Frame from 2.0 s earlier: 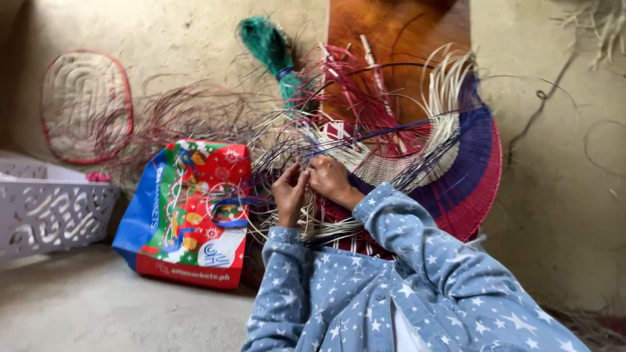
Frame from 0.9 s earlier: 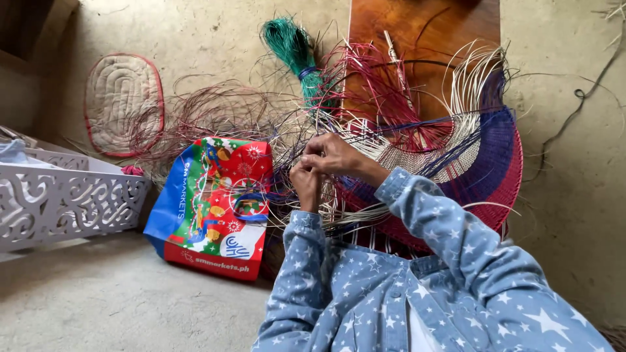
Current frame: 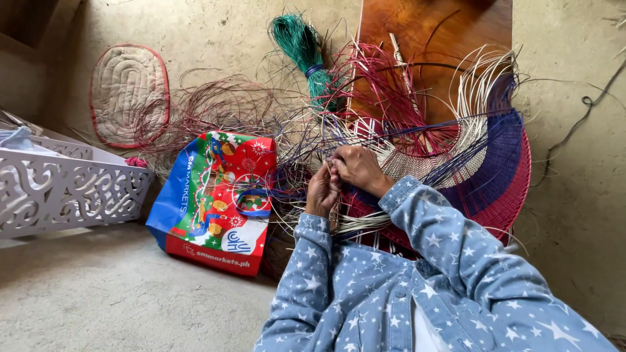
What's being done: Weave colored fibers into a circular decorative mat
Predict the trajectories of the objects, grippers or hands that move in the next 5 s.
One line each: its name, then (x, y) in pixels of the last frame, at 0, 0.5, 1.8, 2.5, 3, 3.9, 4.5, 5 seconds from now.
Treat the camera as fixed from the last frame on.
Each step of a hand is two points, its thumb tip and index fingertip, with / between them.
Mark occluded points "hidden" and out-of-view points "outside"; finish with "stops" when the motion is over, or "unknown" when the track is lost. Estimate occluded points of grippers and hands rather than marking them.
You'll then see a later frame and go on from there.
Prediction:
left hand: (333, 164)/(333, 166) (319, 162)/(319, 164) (324, 168)/(323, 160) (327, 166)/(325, 158) stops
right hand: (336, 162)/(335, 160) (317, 153)/(317, 159) (333, 145)/(328, 145) (333, 158)/(330, 154) (333, 166)/(338, 171) (331, 165)/(337, 168) (326, 162)/(329, 160) (328, 153)/(331, 152)

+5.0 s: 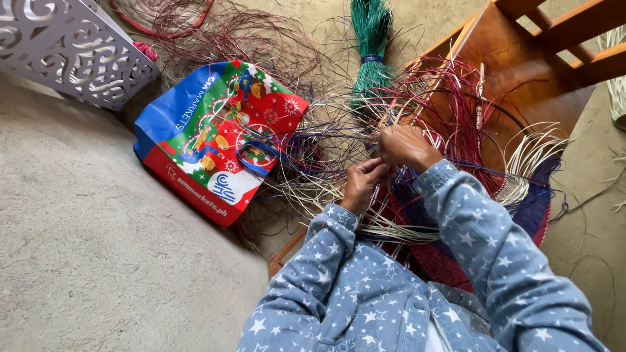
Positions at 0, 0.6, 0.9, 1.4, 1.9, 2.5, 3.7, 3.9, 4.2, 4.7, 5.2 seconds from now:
circular woven mat with loose fibers: (465, 205) (463, 203) (470, 197) (472, 211) (473, 215) (455, 218) (431, 218) (446, 221) (488, 241) (508, 251) (443, 226)
left hand: (392, 164)/(389, 156) (395, 164)/(392, 156) (392, 164)/(391, 156) (393, 158)/(391, 166) (375, 163)/(372, 167) (354, 160)/(353, 163) (470, 181)/(465, 180) (480, 193)/(471, 194) (514, 206)/(503, 207) (530, 212)/(520, 211) (472, 202)/(468, 202)
right hand: (385, 152)/(386, 153) (375, 135)/(374, 137) (361, 123)/(357, 122) (389, 199)/(394, 194) (380, 197)/(384, 197) (402, 209)/(407, 201) (513, 218)/(518, 213) (523, 215)/(531, 205) (562, 231)/(571, 219) (589, 249)/(602, 238) (503, 232)/(532, 211)

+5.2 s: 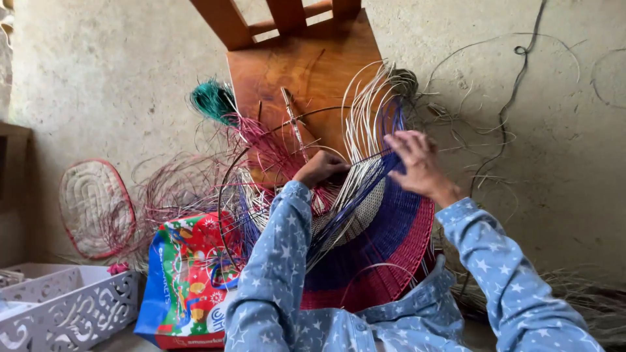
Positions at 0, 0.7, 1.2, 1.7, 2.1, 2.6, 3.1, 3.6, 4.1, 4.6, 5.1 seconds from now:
circular woven mat with loose fibers: (340, 217) (329, 228) (335, 223) (327, 219) (322, 220) (333, 213) (332, 211) (329, 210) (332, 209) stops
left hand: (347, 171)/(347, 172) (351, 174)/(350, 174) (353, 170)/(353, 169) (397, 150)/(383, 124) (396, 87)/(386, 92) (336, 153)/(335, 154) (347, 155)/(348, 154) (346, 153)/(344, 152) (343, 154)/(342, 153) (353, 152)/(353, 152) (346, 155)/(348, 154)
right hand: (392, 169)/(388, 134) (421, 51)/(397, 46) (343, 163)/(361, 146) (355, 122)/(351, 111) (386, 133)/(385, 115) (351, 154)/(361, 147) (352, 146)/(354, 143) (345, 151)/(345, 149) (355, 148)/(359, 145) (343, 143)/(343, 137) (356, 164)/(351, 150)

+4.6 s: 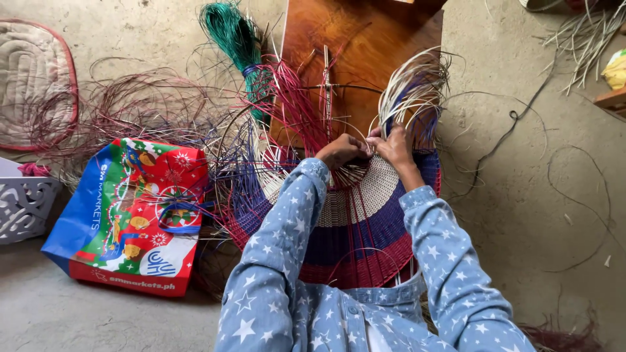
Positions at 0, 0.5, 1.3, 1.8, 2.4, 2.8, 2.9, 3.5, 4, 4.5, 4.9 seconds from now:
circular woven mat with loose fibers: (333, 201) (328, 201) (325, 200) (326, 201) (323, 202) stops
right hand: (368, 140)/(370, 134) (370, 166)/(372, 150) (366, 142)/(375, 135) (371, 149)/(373, 146) (367, 161)/(373, 146) (369, 144)/(372, 142) (371, 145)/(373, 143) (371, 165)/(379, 151) (364, 155)/(381, 145) (370, 144)/(385, 136) (369, 157)/(380, 144)

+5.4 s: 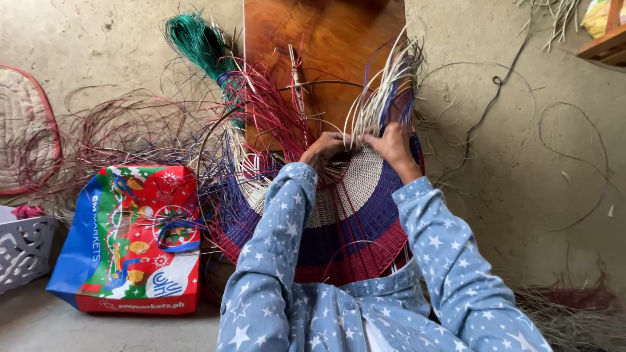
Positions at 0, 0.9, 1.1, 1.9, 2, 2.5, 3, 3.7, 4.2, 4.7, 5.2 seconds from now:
circular woven mat with loose fibers: (315, 203) (317, 205) (318, 205) (317, 210) (314, 205) (305, 194) (305, 192) (302, 195) (301, 200) (305, 198) (304, 204)
left hand: (354, 144)/(354, 142) (357, 145)/(353, 149) (356, 148)/(356, 149) (356, 156)/(352, 158) (354, 156)/(351, 156) (345, 151)/(342, 148) (356, 152)/(347, 148) (357, 159)/(351, 156) (359, 160)/(361, 160) (354, 158)/(352, 156) (360, 163)/(358, 160)
right hand: (361, 133)/(382, 135) (366, 154)/(378, 142) (368, 144)/(374, 142) (373, 147)/(387, 138) (369, 142)/(385, 136) (370, 145)/(382, 152) (372, 145)/(384, 153) (376, 152)/(388, 162) (369, 165)/(384, 164) (379, 145)/(391, 152) (374, 152)/(388, 148)

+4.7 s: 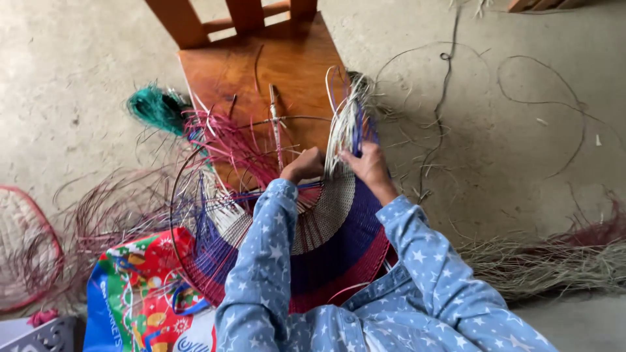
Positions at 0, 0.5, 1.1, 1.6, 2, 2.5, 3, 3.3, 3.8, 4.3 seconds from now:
left hand: (326, 172)/(324, 171) (331, 175)/(329, 173) (330, 175)/(329, 173) (324, 176)/(326, 172) (332, 166)/(327, 166) (336, 170)/(329, 167) (333, 175)/(327, 173) (337, 168)/(328, 167) (339, 177)/(331, 176) (335, 177)/(327, 170)
right hand: (338, 154)/(352, 156) (338, 161)/(350, 153) (340, 166)/(351, 157) (343, 171)/(351, 168) (340, 173)/(350, 170) (340, 160)/(346, 158) (342, 162)/(348, 161) (338, 181)/(346, 169) (341, 150)/(345, 147) (339, 178)/(345, 172)

